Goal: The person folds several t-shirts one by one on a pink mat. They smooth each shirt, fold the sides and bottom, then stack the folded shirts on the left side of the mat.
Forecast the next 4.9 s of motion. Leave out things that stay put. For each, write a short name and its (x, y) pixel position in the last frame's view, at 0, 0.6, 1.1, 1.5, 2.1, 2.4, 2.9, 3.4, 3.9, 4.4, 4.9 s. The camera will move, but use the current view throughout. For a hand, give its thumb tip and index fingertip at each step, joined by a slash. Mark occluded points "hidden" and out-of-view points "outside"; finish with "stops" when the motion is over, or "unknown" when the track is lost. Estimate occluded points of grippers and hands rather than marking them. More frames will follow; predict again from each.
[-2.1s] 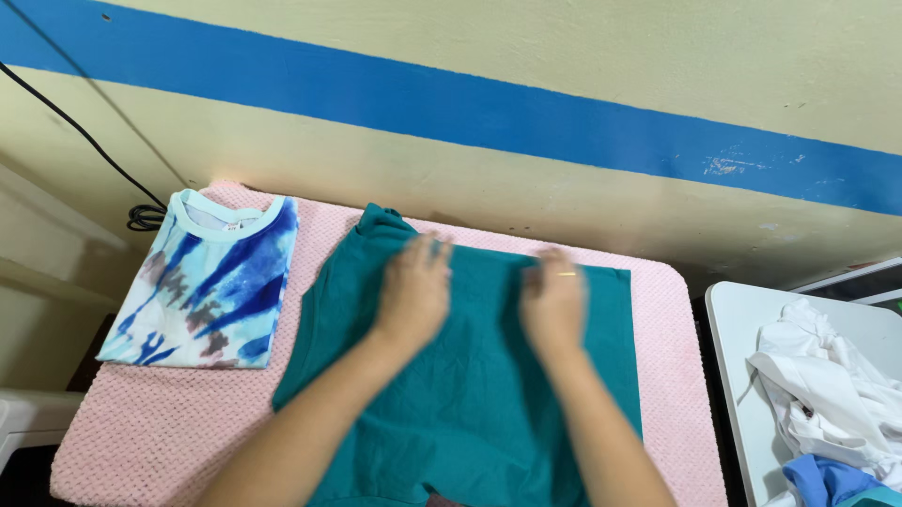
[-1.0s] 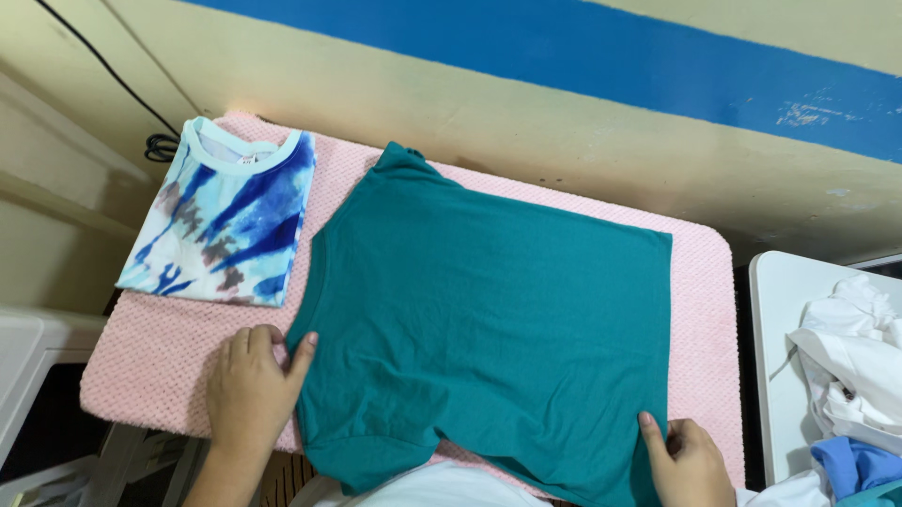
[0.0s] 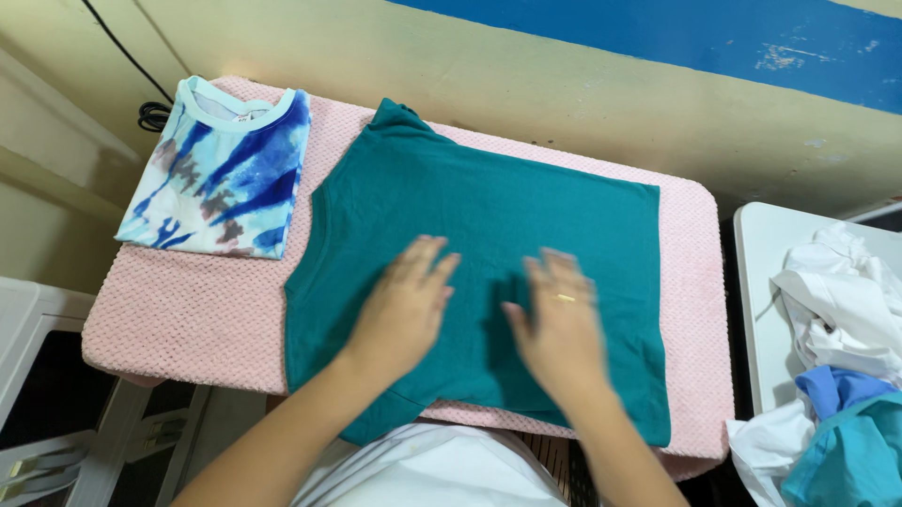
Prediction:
teal Minion t-shirt: (479, 282) (479, 282) (472, 272) (491, 250) (484, 241) (483, 248) (479, 252) (477, 247) (477, 247) (475, 252) (480, 240)
left hand: (438, 294)/(440, 259) (362, 322)/(363, 283) (302, 397)/(319, 378) (347, 239)/(351, 247) (320, 265)/(318, 213) (315, 302)/(319, 255) (315, 321)/(314, 284) (444, 303)/(426, 249) (364, 295)/(321, 244) (365, 289)/(320, 240) (366, 288)/(322, 240)
right hand: (514, 311)/(538, 267) (598, 365)/(633, 326) (659, 442)/(656, 429) (686, 313)/(685, 307) (651, 332)/(651, 313) (651, 345)/(646, 335) (646, 361)/(643, 350) (464, 325)/(476, 275) (598, 304)/(634, 278) (391, 196)/(409, 185) (401, 198)/(413, 201)

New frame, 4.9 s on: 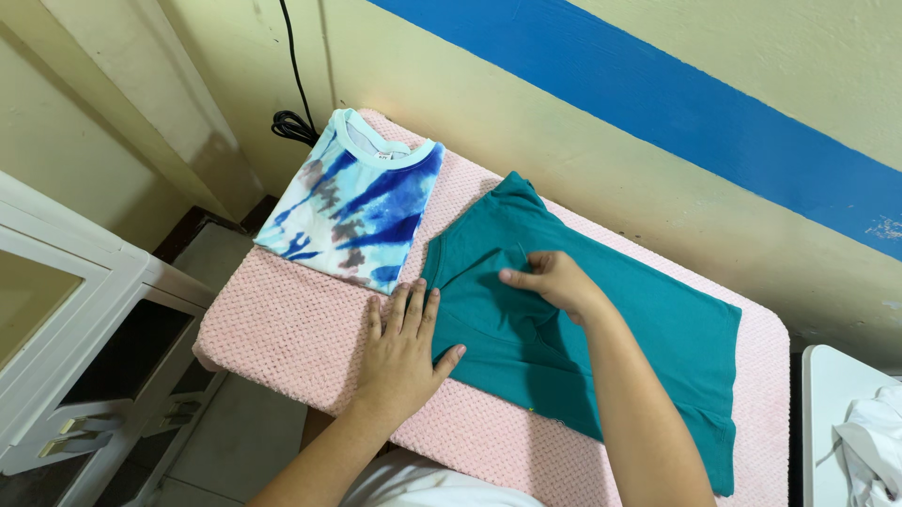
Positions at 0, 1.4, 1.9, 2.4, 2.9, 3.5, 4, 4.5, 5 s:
teal Minion t-shirt: (578, 331) (589, 337) (573, 342) (563, 343) (561, 360) (563, 367) (568, 364) stops
left hand: (462, 349)/(431, 290) (442, 343)/(445, 294) (470, 305)/(466, 284) (525, 188)/(497, 186) (494, 254)/(502, 234) (455, 358)/(457, 345) (470, 334)/(458, 308) (447, 337)/(441, 334) (437, 332)/(443, 333)
right hand: (507, 268)/(512, 271) (470, 391)/(459, 357) (637, 333)/(650, 308) (712, 320)/(717, 311) (737, 385)/(743, 378) (714, 410)/(700, 392) (513, 306)/(521, 288) (536, 346)/(538, 345) (531, 366)/(533, 363)

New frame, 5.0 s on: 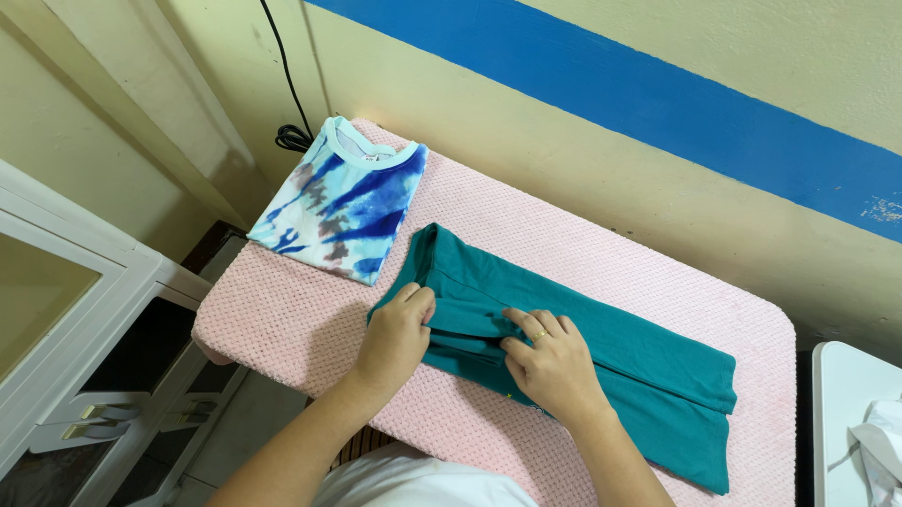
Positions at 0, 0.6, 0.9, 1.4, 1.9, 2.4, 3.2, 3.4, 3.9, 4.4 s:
teal Minion t-shirt: (557, 356) (556, 357) (556, 358) (556, 354) (545, 349) (538, 354) (483, 326) (483, 316) (476, 311) (481, 306)
left hand: (419, 319)/(423, 318) (449, 364)/(456, 309) (451, 326)/(464, 296) (467, 283)/(450, 257) (465, 276)/(471, 250) (485, 292)/(466, 249) (485, 297)/(496, 279) (443, 283)/(450, 250) (410, 306)/(409, 251) (404, 294)/(411, 271)
right hand: (509, 350)/(511, 347) (515, 306)/(523, 296) (516, 281)/(527, 269) (514, 277)/(530, 268) (512, 301)/(535, 272) (690, 384)/(740, 390) (545, 314)/(553, 283) (550, 323)/(567, 299) (528, 356)/(565, 309) (520, 375)/(553, 318)

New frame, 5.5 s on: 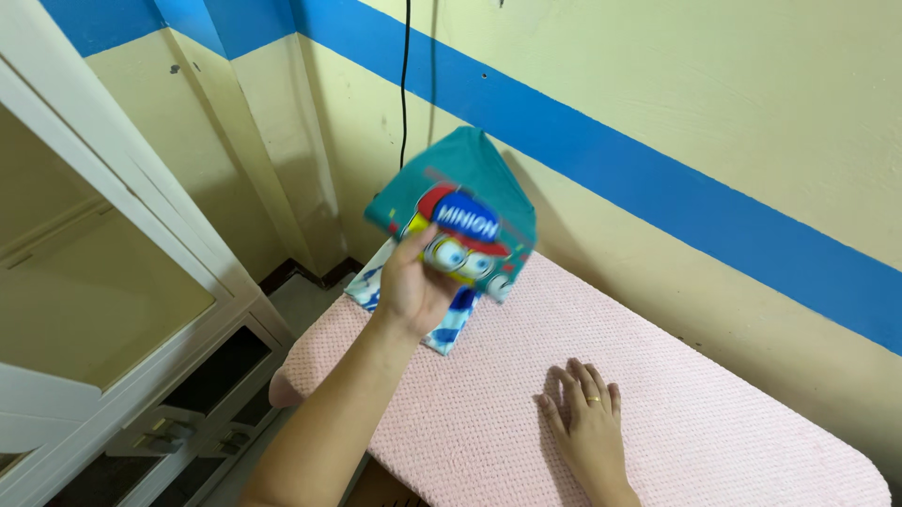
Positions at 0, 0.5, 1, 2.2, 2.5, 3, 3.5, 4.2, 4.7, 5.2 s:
teal Minion t-shirt: (457, 214) (433, 271) (424, 269) stops
white t-shirt: hidden hidden hidden outside (655, 454) (691, 466) (661, 472) (646, 479) (658, 484) (705, 486)
left hand: (429, 229)/(452, 214) (415, 311)/(398, 282) (453, 357)/(427, 300) outside/(645, 468) (642, 486)/(636, 451) (588, 392)/(587, 353) (562, 400)/(576, 381) (599, 420)/(604, 395) (615, 431)/(635, 424) (602, 462)/(619, 425)
right hand: (541, 400)/(560, 372) (541, 401)/(558, 374) (623, 484)/(635, 444) outside outside/(727, 479) outside (661, 481)/(688, 466) (633, 454)/(644, 426) (659, 428)/(659, 408) (873, 484)/(876, 491)

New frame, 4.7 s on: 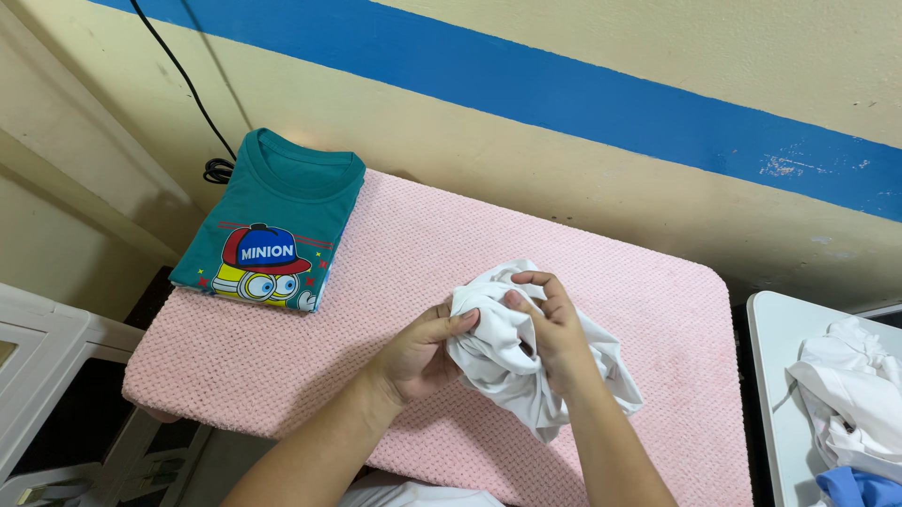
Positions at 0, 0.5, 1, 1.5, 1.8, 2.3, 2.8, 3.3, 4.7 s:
white t-shirt: (524, 345) (557, 331) (554, 321) (530, 325) (528, 324) (512, 329) (548, 330) (485, 346) (480, 368)
left hand: (473, 315)/(494, 301) (478, 345)/(486, 306) (462, 263)/(469, 228) (478, 296)/(489, 271) (494, 330)/(494, 294) (482, 321)/(509, 304) (481, 324)/(479, 292) (486, 327)/(500, 304) (468, 321)/(493, 320)
right hand: (517, 296)/(518, 277) (674, 276)/(675, 282) (727, 311)/(745, 313) (553, 318)/(559, 294) (550, 303)/(552, 280) (540, 304)/(542, 273) (658, 343)/(660, 329) (521, 360)/(539, 314) (508, 337)/(535, 278)

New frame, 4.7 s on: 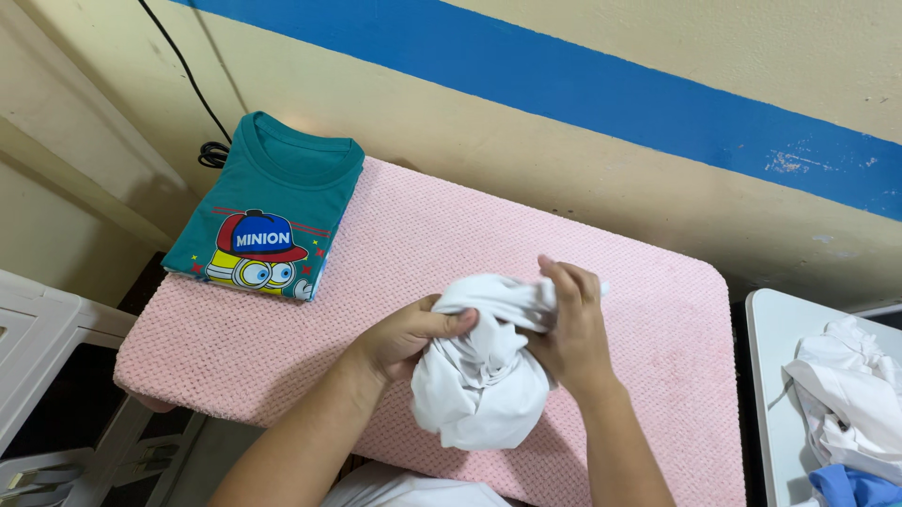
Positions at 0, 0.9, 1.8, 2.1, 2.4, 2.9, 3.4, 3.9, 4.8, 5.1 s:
white t-shirt: (483, 359) (557, 321) (510, 381) (517, 373) (532, 388) (503, 446) (507, 367) (516, 360) (499, 300) (492, 303)
left hand: (472, 311)/(497, 311) (389, 253)/(400, 266) (349, 414)/(346, 385) (358, 412)/(370, 381) (284, 397)/(318, 350) (188, 338)/(199, 313) (395, 261)/(394, 223) (430, 214)/(438, 213) (381, 276)/(364, 238) (373, 348)/(341, 326)
right hand: (512, 328)/(541, 270) (813, 292)/(761, 284) (678, 430)/(682, 420) (683, 418)/(669, 395) (796, 414)/(785, 387) (794, 380)/(791, 357) (703, 328)/(711, 312) (686, 323)/(686, 296) (663, 361)/(684, 340) (625, 433)/(632, 442)

